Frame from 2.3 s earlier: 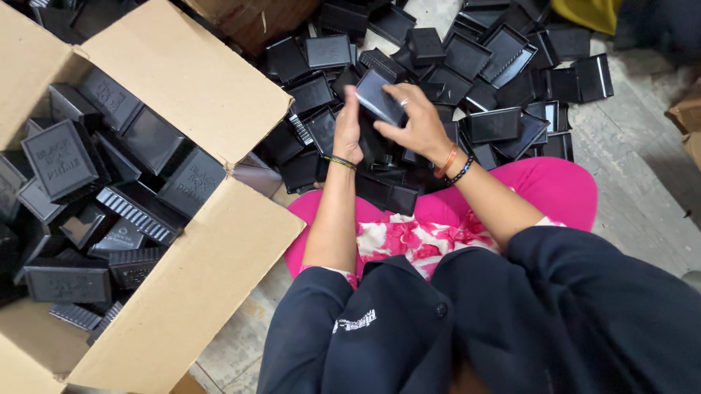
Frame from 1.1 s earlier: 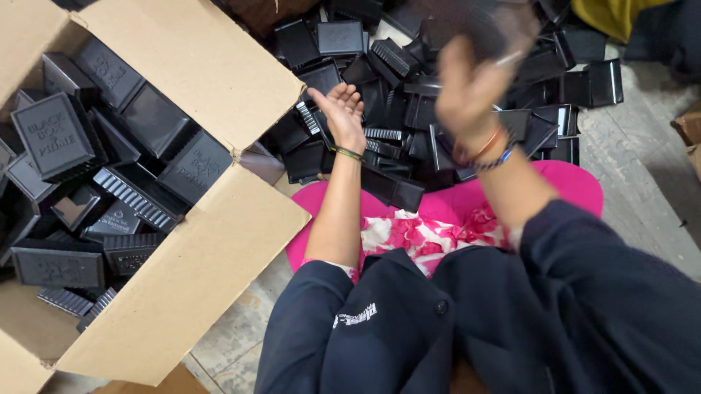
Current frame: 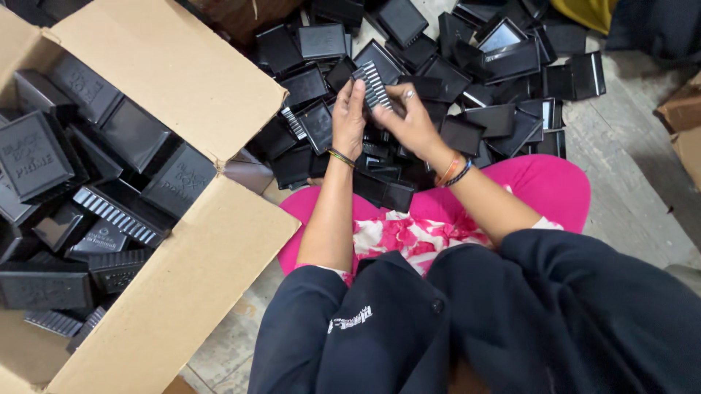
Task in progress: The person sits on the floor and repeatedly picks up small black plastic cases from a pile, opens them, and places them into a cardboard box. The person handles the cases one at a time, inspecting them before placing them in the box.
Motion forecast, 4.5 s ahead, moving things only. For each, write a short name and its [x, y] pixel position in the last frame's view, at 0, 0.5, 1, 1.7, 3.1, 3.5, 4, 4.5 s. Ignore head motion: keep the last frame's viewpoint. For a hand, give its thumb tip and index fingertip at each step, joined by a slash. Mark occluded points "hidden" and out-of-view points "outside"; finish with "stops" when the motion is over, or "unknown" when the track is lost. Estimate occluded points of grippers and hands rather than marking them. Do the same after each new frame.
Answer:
black ribbed case half: [371, 88] [327, 103] [352, 123] [359, 117] hidden hidden hidden hidden
black plastic case lid: hidden [416, 113] [405, 75] [365, 115] hidden hidden hidden hidden
black ribbed case half: hidden hidden hidden hidden [376, 64] [349, 58] [350, 101] [357, 126]
left hand: [360, 84]/[367, 75] [292, 90]/[301, 71] [334, 84]/[340, 82] [315, 88]/[347, 84] [303, 92]/[322, 85] [320, 83]/[317, 81] [337, 82]/[352, 78] [345, 89]/[347, 89]
right hand: [377, 108]/[387, 88] [405, 114]/[415, 97] [408, 86]/[417, 75] [364, 134]/[372, 103] [346, 15]/outside [361, 42]/[360, 34] [390, 52]/[393, 45] [400, 78]/[406, 67]

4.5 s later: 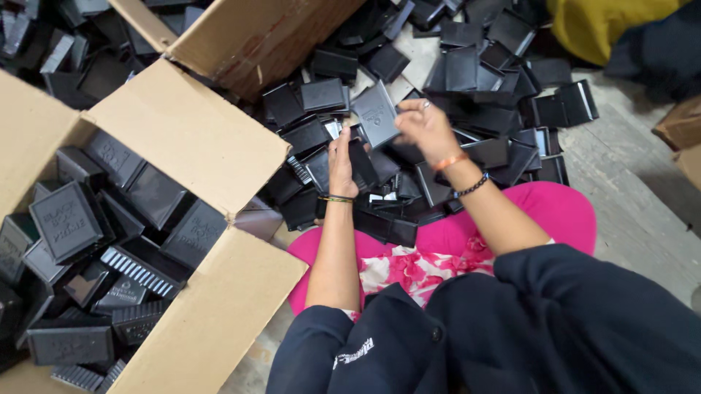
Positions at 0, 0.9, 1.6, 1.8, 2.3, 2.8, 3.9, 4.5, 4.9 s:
black ribbed case half: [360, 164] [367, 152] [364, 149] [365, 151] [373, 165] hidden hidden hidden hidden
black embossed case lid: [376, 113] [372, 153] [368, 149] [369, 152] [376, 163] outside stops
left hand: [347, 132]/[349, 132] [346, 130]/[351, 122] [369, 141]/[350, 126] [371, 142]/[354, 126] [344, 129]/[346, 133] [331, 130]/[341, 126] [375, 148]/[381, 146] stops
right hand: [396, 120]/[402, 108] [368, 172]/[369, 145] [369, 175]/[370, 148] [371, 170]/[371, 152] [380, 168]/[382, 150] [315, 21]/outside [385, 165]/[385, 159] stops

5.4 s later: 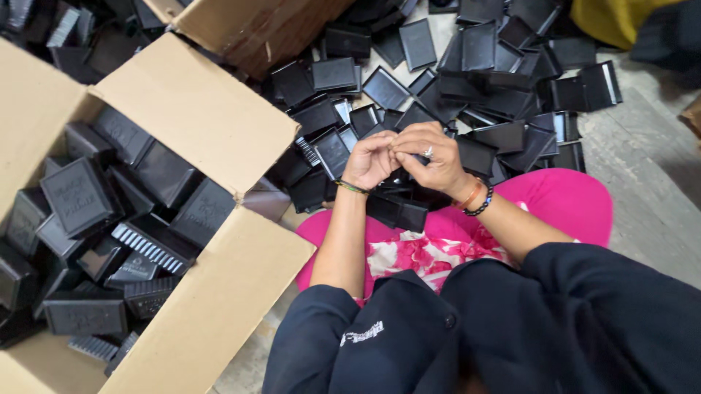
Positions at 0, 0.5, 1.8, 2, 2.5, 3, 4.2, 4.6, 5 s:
black plastic case half: [386, 89] [386, 89] [386, 89] [386, 89] [371, 137] [378, 153] [374, 133] [375, 136] hidden
black plastic case lid: hidden hidden hidden hidden hidden [382, 76] [379, 131] [378, 134] hidden
left hand: [387, 137]/[396, 136] [385, 133]/[393, 131] [384, 138]/[390, 143] [352, 124]/[358, 132] [358, 121]/[350, 110] [363, 127]/[358, 122] [345, 114]/[364, 99] [373, 121]/[367, 96] [328, 119]/[345, 107]
right hand: [400, 153]/[399, 150] [407, 135]/[402, 134] [403, 129]/[400, 129] [387, 78]/[393, 66] [384, 117]/[385, 114] [372, 78]/[376, 72] [378, 158]/[382, 121] [392, 144]/[389, 122] unknown

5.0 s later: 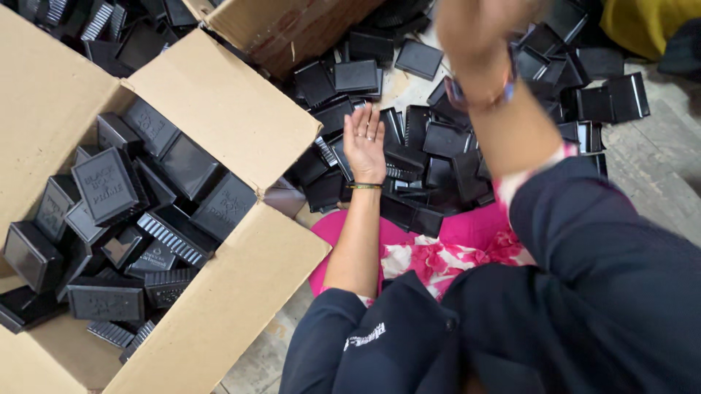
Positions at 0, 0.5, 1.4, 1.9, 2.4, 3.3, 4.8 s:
black ribbed case half: hidden hidden [406, 133] [383, 126] [352, 119] [389, 135] [414, 155]
black plastic case lid: hidden hidden hidden hidden [468, 170] [410, 140] [420, 152]
left hand: [346, 120]/[363, 108] [375, 134]/[385, 127] [427, 151]/[381, 110] [381, 122]/[353, 99] [316, 116]/[350, 94] [379, 118]/[392, 106] [392, 134]/[421, 130]

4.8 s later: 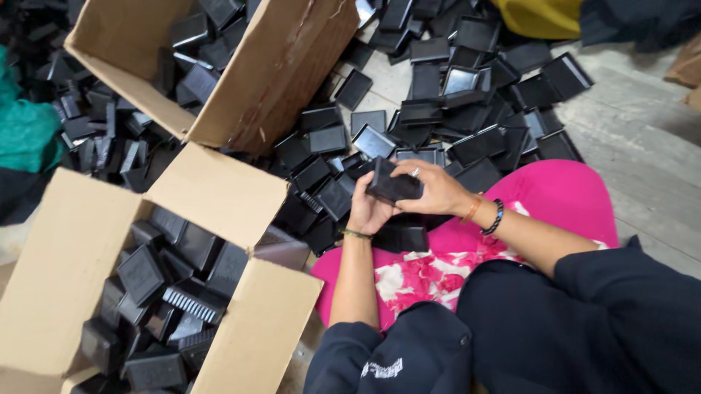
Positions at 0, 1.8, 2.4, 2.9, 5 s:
glossy black plastic case: hidden hidden [365, 178] [398, 143] hidden
left hand: [369, 172]/[395, 161] [337, 166]/[341, 162] [350, 165]/[339, 158] [371, 146]/[377, 145] [331, 171]/[349, 161]
right hand: [401, 205]/[395, 174] [339, 113]/[350, 92] [369, 168]/[371, 163] [394, 129]/[387, 118] [352, 126]/[343, 84]

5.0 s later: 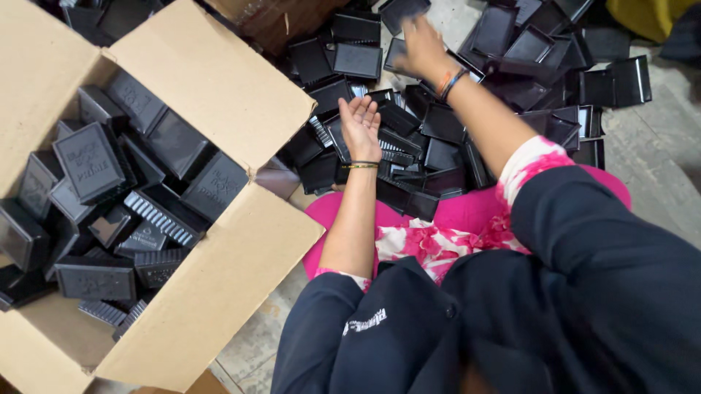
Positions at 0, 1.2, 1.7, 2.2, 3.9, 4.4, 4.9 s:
black plastic case half: hidden [380, 128] [385, 126] [405, 94] hidden hidden hidden
black plastic case half: hidden hidden hidden hidden hidden [383, 70] [395, 126]
left hand: [338, 100]/[360, 95] [356, 103]/[369, 75] [376, 96]/[380, 93] [402, 88]/[401, 89] [356, 97]/[371, 99] [362, 85]/[379, 92] [374, 104]/[382, 92]
right hand: [384, 54]/outside [393, 116]/[393, 118] [442, 42]/[448, 27] [402, 111]/[416, 82] [342, 58]/[330, 11] [384, 80]/[381, 48] [402, 116]/[398, 124]

